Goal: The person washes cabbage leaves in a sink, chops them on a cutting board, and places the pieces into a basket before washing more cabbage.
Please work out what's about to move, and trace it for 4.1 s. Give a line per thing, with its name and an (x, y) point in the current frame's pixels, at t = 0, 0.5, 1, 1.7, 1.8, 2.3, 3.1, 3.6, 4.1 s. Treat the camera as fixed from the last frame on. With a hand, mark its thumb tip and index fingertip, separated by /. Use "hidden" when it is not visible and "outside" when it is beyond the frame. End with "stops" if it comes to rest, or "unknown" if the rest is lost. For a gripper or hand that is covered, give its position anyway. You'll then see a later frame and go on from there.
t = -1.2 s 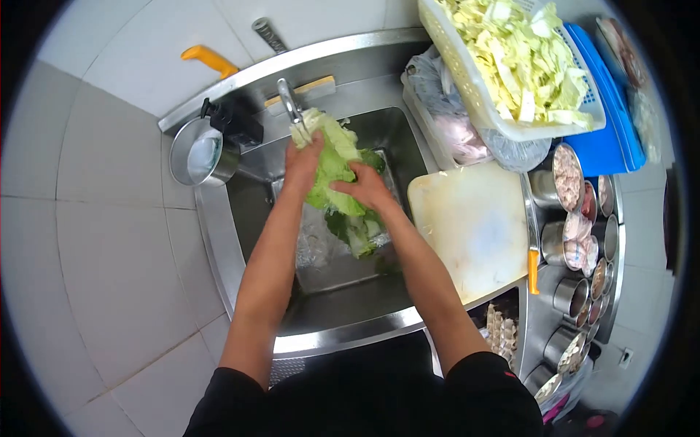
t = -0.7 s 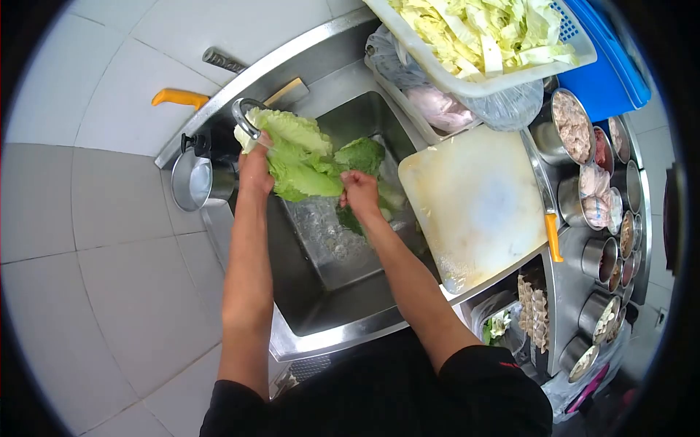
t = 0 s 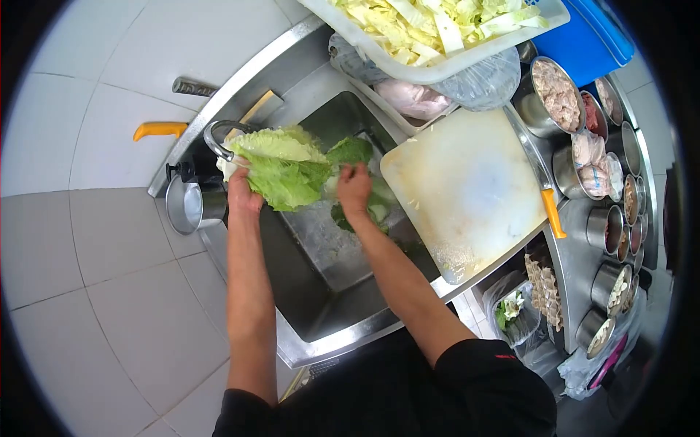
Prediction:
napa cabbage: (278, 167) (278, 166) (270, 171) (232, 264) (231, 262) (392, 234) (455, 199) (453, 202) (468, 245)
orange-handled kitchen knife: (542, 178) (542, 178) (542, 178) (542, 178) (542, 178) (542, 179) (528, 238) (507, 203) (548, 174)
chrome faucet: (215, 135) (215, 135) (215, 135) (232, 137) stops
left hand: (248, 161)/(250, 146) (246, 160)/(251, 147) (229, 168)/(242, 159) (194, 267)/(200, 253) (195, 272)/(201, 255) (408, 212)/(398, 183) (490, 193)/(480, 176) (494, 194)/(487, 178) (481, 225)/(475, 204)
right hand: (341, 164)/(346, 167) (337, 168)/(339, 166) (332, 165)/(332, 154) (267, 157)/(258, 141) (283, 159)/(271, 138) (540, 201)/(546, 191) (530, 273)/(535, 266) (515, 240)/(518, 233) (545, 202)/(555, 184)

